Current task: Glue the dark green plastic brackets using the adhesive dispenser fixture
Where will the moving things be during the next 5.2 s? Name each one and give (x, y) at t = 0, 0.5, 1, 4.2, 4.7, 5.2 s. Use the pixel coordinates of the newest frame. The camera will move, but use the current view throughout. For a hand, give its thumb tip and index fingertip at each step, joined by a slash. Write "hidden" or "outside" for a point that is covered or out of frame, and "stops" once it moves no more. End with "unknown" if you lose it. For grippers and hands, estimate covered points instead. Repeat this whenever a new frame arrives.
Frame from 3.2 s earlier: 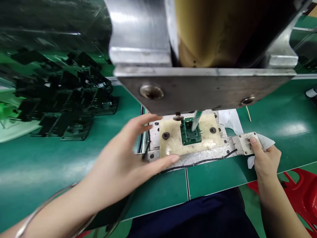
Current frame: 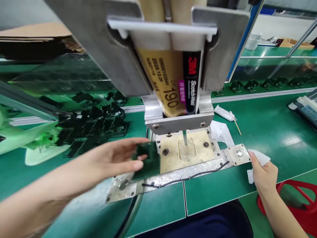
dark green plastic bracket: (147, 161) (187, 146) (187, 149) stops
folded white wiping cloth: (259, 161) (258, 161) (252, 155) (255, 157) (252, 155) (255, 155)
left hand: (149, 166)/(157, 145) (189, 153)/(185, 135) (138, 169)/(137, 158) unknown
right hand: (249, 153)/(249, 152) (249, 153)/(248, 151) (240, 148)/(241, 147) (241, 148)/(243, 147) (239, 148)/(241, 149) (241, 148)/(244, 148)

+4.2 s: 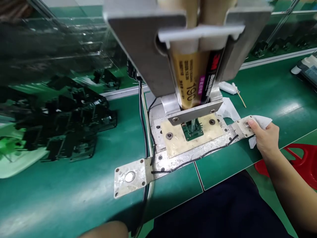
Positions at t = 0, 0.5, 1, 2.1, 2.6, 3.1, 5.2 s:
dark green plastic bracket: (192, 129) (192, 129) (192, 129) (202, 218) outside outside hidden
folded white wiping cloth: (261, 126) (257, 125) (260, 125) (265, 176) (250, 220) (292, 175) (266, 137)
right hand: (246, 119)/(247, 119) (244, 120)/(245, 121) (246, 120)/(247, 120) (309, 217)/(251, 189) unknown

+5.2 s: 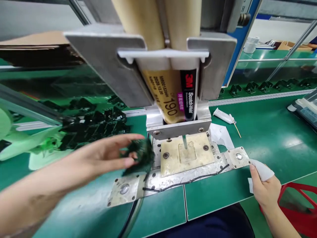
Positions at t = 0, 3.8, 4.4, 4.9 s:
dark green plastic bracket: (140, 156) (187, 151) stops
folded white wiping cloth: (262, 173) (261, 174) (266, 161) (257, 151)
left hand: (147, 161)/(150, 143) (133, 172)/(135, 173) (135, 174)/(135, 171) (134, 177)/(130, 172)
right hand: (251, 166)/(248, 161) (248, 166)/(249, 162) (255, 155)/(255, 162) (247, 145)/(249, 144)

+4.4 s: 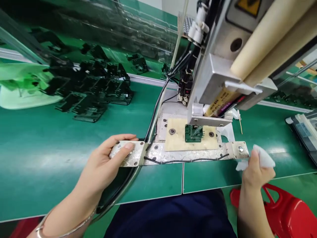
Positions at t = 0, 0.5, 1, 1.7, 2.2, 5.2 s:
dark green plastic bracket: (194, 133) (194, 133) (194, 133) (190, 162) (211, 219) hidden
folded white wiping cloth: (262, 159) (255, 149) (254, 150) (268, 164) outside (251, 162)
left hand: (138, 142)/(134, 140) (134, 145)/(129, 139) (188, 149)/(177, 116) (202, 157)/(192, 151) outside/(212, 206) (167, 127)/(162, 118)
right hand: (253, 151)/(250, 158) (248, 142)/(249, 142) (246, 142)/(246, 142) (255, 156)/(254, 158) (213, 229)/outside (244, 155)/(242, 153)

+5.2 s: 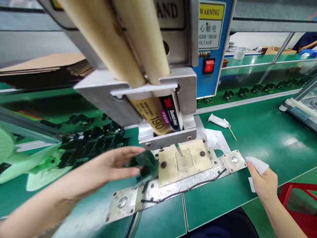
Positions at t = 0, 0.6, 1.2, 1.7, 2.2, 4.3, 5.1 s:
dark green plastic bracket: (145, 167) (185, 157) (184, 155) (185, 158) stops
folded white wiping cloth: (258, 167) (258, 168) (260, 168) (260, 164) hidden (247, 160) (248, 159)
left hand: (150, 167)/(151, 155) (186, 165)/(184, 151) (189, 164)/(186, 149) (140, 168)/(135, 158) (132, 189)/(133, 178) (132, 186)/(128, 183) (129, 185)/(127, 184)

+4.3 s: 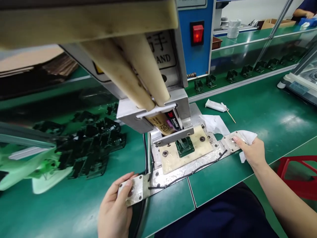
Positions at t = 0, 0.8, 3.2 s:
dark green plastic bracket: (185, 146) (185, 146) outside
folded white wiping cloth: (247, 139) (247, 139) (214, 237)
left hand: (136, 177)/(132, 175) (133, 176)/(131, 175) (199, 216)/outside

